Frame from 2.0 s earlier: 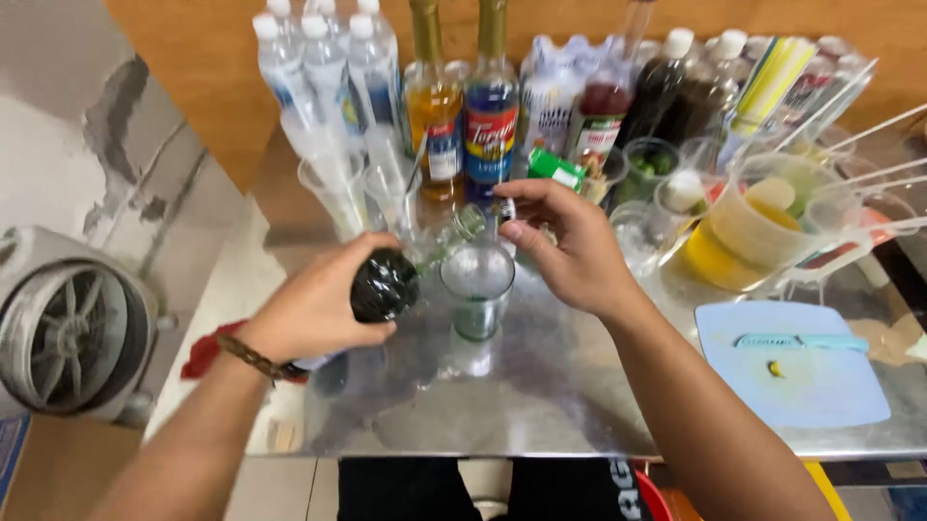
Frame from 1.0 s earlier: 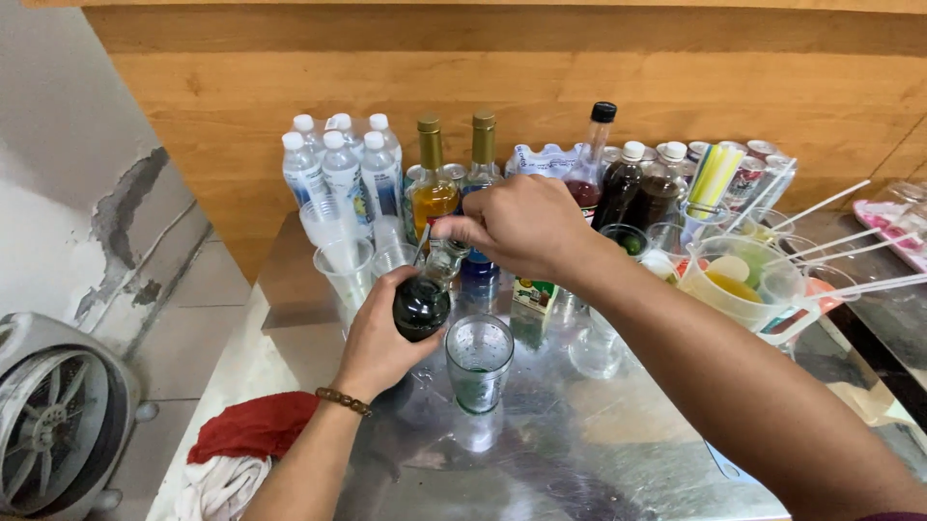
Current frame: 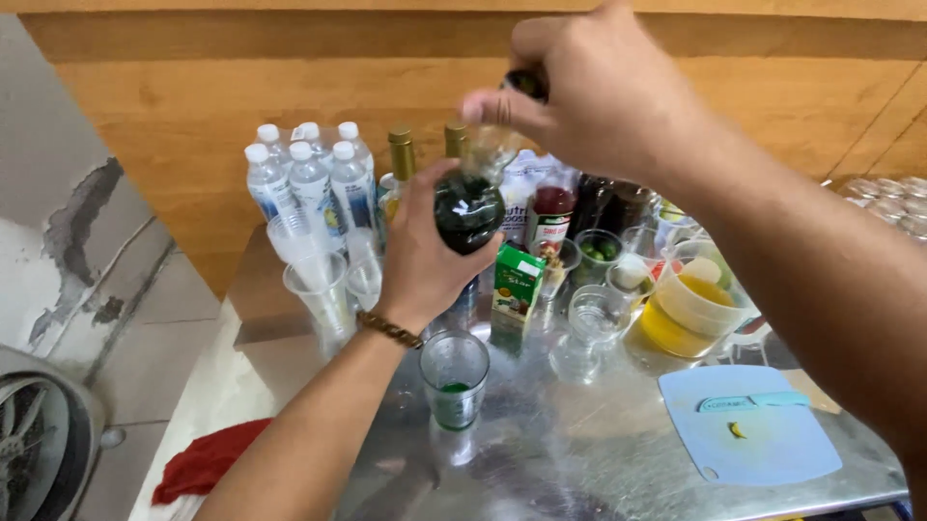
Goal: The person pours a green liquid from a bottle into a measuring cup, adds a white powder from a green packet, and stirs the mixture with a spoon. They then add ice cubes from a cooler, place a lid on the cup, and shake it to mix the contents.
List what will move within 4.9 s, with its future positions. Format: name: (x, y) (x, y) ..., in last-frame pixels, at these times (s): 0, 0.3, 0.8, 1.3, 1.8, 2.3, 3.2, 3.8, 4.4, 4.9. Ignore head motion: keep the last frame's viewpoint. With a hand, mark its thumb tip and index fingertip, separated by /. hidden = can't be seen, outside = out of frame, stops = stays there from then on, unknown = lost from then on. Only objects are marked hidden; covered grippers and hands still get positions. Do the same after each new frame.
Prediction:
dark green syrup bottle: (466, 217) (510, 168) (534, 151) (529, 178) (516, 207) stops
black bottle cap: (524, 85) (559, 14) (574, 45) (548, 97) (530, 136) (523, 133) (523, 133) (523, 133) (523, 133) hidden
clear drinking glass: (455, 379) (455, 379) (455, 379) (455, 379) (455, 379) (455, 379) (481, 418) (481, 418) (539, 364) (512, 352)
small green carton: (516, 285) (516, 285) (516, 285) (516, 285) (516, 285) (516, 285) (514, 287) (524, 291) (662, 346) (613, 352)
left hand: (500, 234)/(458, 166) (551, 184)/(507, 111) (571, 164)/(531, 106) (554, 190)/(520, 144) (536, 202)/(505, 146) (456, 413)/(403, 319) (513, 458)/(462, 396) (515, 465)/(473, 403) (544, 394)/(523, 326) (517, 379)/(487, 320)
right hand: (455, 115)/(545, 102) (551, 39)/(551, 9) (556, 88)/(567, 41) (535, 132)/(544, 98) (522, 169)/(524, 130) (568, 221)/(572, 195) (520, 295)/(537, 264) (530, 301)/(546, 268) (651, 364)/(678, 318) (603, 380)/(600, 316)

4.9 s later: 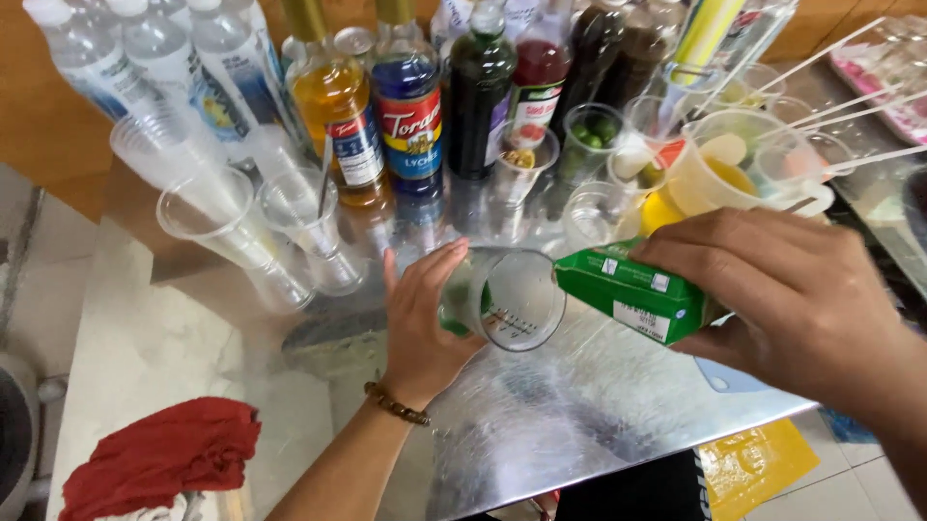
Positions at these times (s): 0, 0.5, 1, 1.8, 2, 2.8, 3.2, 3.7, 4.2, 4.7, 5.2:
small green carton: (645, 292) (602, 278) (601, 262) (600, 261) (595, 272) (582, 259) (585, 258) (582, 247) (578, 261) (577, 269) (594, 303)
right hand: (654, 355)/(643, 255) (611, 324)/(586, 261) (587, 263)/(574, 258) (589, 258)/(582, 259) (588, 288)/(576, 253) (584, 240)/(561, 249) (591, 241)/(566, 242) (574, 245)/(564, 245) (555, 260)/(558, 265) (564, 261)/(558, 257) (602, 335)/(578, 280)

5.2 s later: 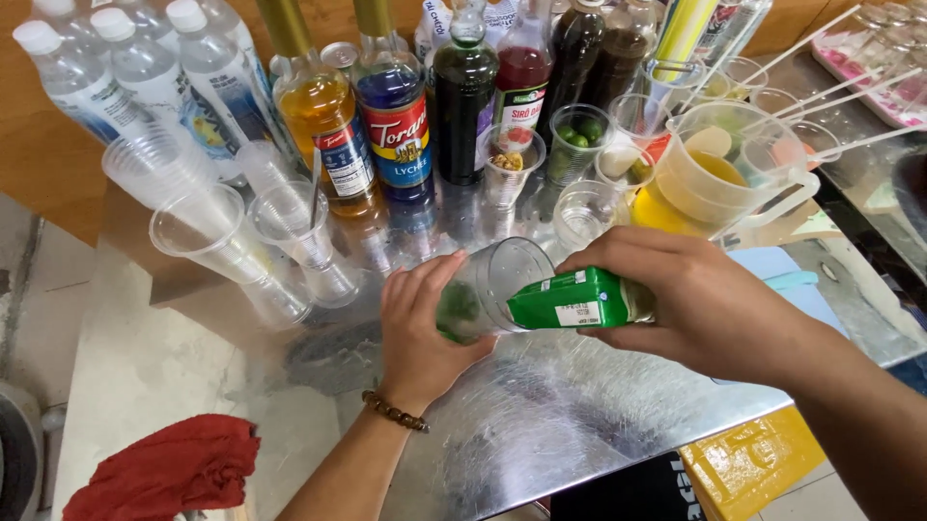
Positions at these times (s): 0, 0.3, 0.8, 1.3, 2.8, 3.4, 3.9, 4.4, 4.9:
clear drinking glass: (490, 291) (491, 290) (467, 278) (454, 304) (287, 257) (405, 277) (447, 299) (449, 294) (455, 297)
small green carton: (579, 300) (591, 295) (627, 205) (521, 223) (528, 212) stops
long metal spoon: (314, 192) (314, 192) (314, 192) (314, 192) (294, 167) (411, 308) (441, 323) (450, 317) (461, 316)
left hand: (502, 333)/(463, 261) (503, 333)/(466, 259) (490, 323)/(425, 252) (479, 308)/(415, 257) (320, 244)/(214, 243) (416, 299)/(355, 249) (455, 320)/(421, 255) (467, 309)/(422, 253) (472, 315)/(431, 256)
right hand: (591, 332)/(563, 278) (601, 329)/(581, 256) (642, 203)/(683, 168) (526, 229)/(521, 183) (300, 156)/(308, 152) (470, 336)/(471, 347) (457, 338)/(487, 353) (465, 352)/(487, 354) (471, 341)/(502, 346)

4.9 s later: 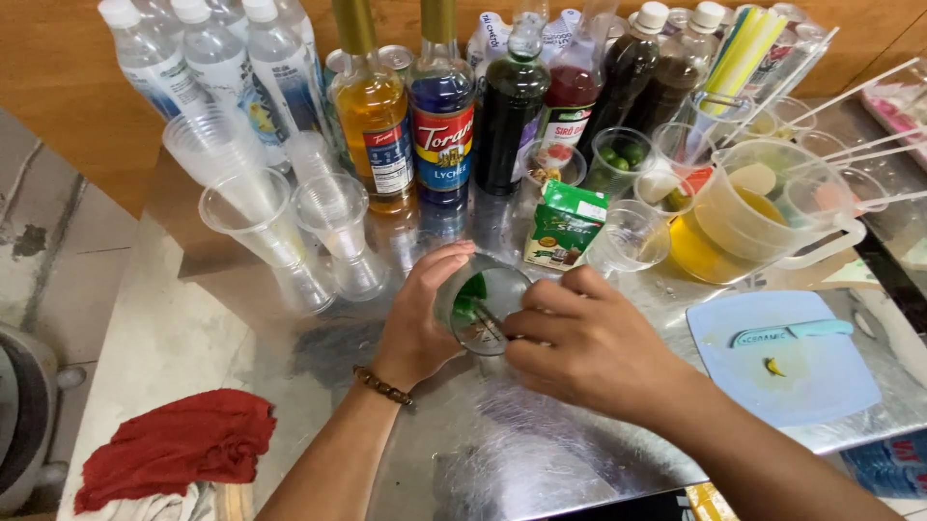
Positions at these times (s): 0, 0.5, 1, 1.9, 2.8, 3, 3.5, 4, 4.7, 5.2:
clear drinking glass: (484, 302) (488, 305) (486, 303) (486, 302) (488, 311) (494, 317) stops
long metal spoon: (494, 321) (503, 342) (511, 341) (498, 340) (477, 337) (493, 361) (499, 369) (489, 348) (493, 342) (491, 333)
left hand: (498, 322)/(466, 259) (500, 331)/(468, 258) (503, 333)/(467, 257) (495, 315)/(466, 258) (501, 329)/(471, 266) (506, 335)/(476, 272) (505, 335)/(481, 274) (504, 338)/(476, 270) (507, 334)/(482, 272) (505, 338)/(483, 276)
right hand: (499, 348)/(529, 356) (522, 379)/(554, 387) (525, 387)/(559, 386) (502, 380)/(534, 387) (489, 363)/(512, 376) (505, 396)/(529, 409) (519, 410)/(525, 404) (512, 378)/(509, 391) (523, 369)/(516, 379) (501, 355)/(508, 367)

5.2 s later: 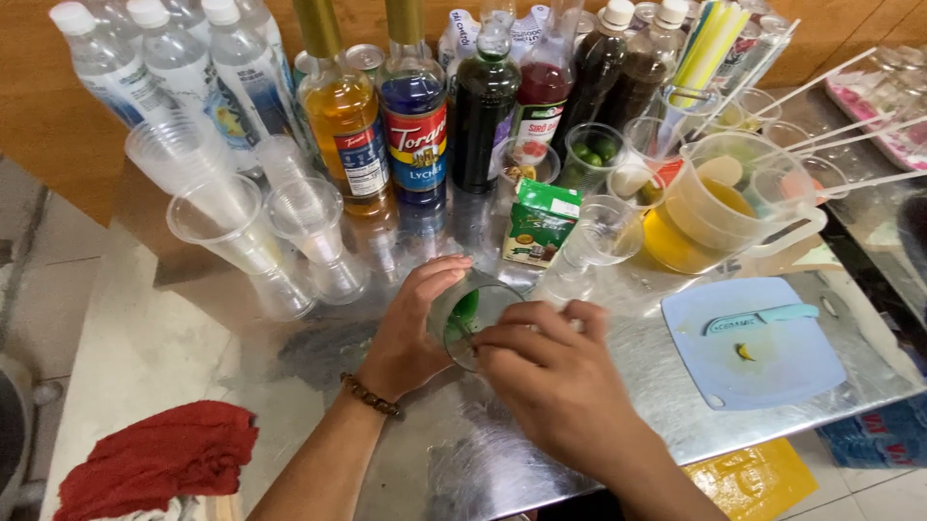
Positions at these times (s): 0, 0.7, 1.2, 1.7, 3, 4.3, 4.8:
clear drinking glass: (477, 317) (477, 319) (478, 317) (479, 317) (477, 315) (462, 296) (462, 295)
long metal spoon: (469, 337) (477, 327) (484, 317) (477, 338) (482, 333) (508, 325) (509, 318)
left hand: (487, 338)/(463, 277) (488, 338)/(468, 276) (489, 341)/(466, 274) (482, 335)/(468, 275) (488, 341)/(464, 272) (474, 322)/(441, 253) (475, 322)/(439, 251)
right hand: (482, 356)/(489, 368) (476, 340)/(492, 349) (490, 333)/(507, 346) (481, 346)/(494, 352) (489, 340)/(498, 343) (547, 342)/(562, 359) (547, 335)/(563, 356)

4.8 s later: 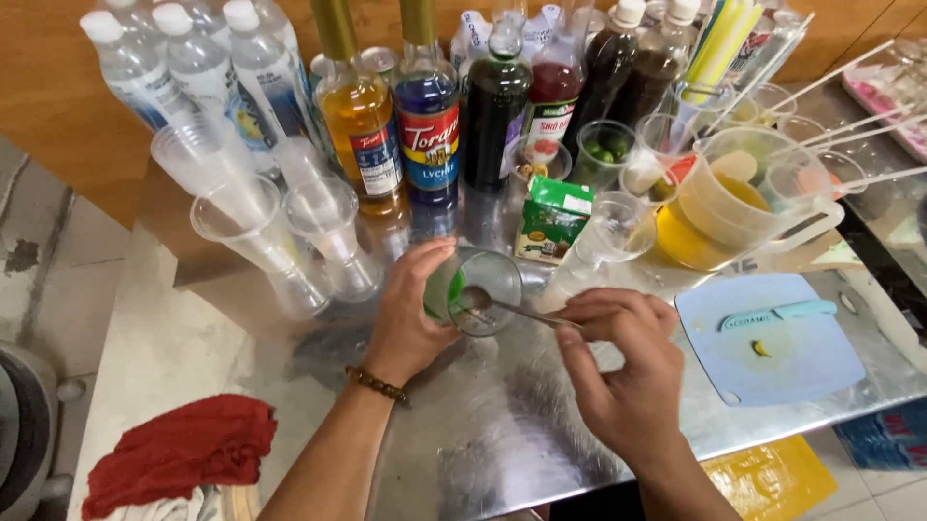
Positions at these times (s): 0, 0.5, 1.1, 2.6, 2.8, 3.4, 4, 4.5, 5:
long metal spoon: (521, 311) (486, 325) (499, 318) (502, 311) (506, 306) (503, 305) (502, 311) (485, 316) (483, 315)
left hand: (487, 317)/(451, 247) (496, 326)/(472, 262) (475, 320)/(474, 254) (481, 330)/(469, 257) (483, 330)/(468, 258) (478, 332)/(469, 259) (482, 331)/(469, 257) (492, 326)/(455, 258) (492, 327)/(456, 261)
right hand: (559, 328)/(575, 348) (492, 340)/(498, 344) (499, 320)/(517, 338) (509, 320)/(524, 328) (512, 316)/(526, 326) (509, 317)/(524, 329) (514, 322)/(529, 335) (497, 330)/(515, 341) (494, 327)/(514, 341)

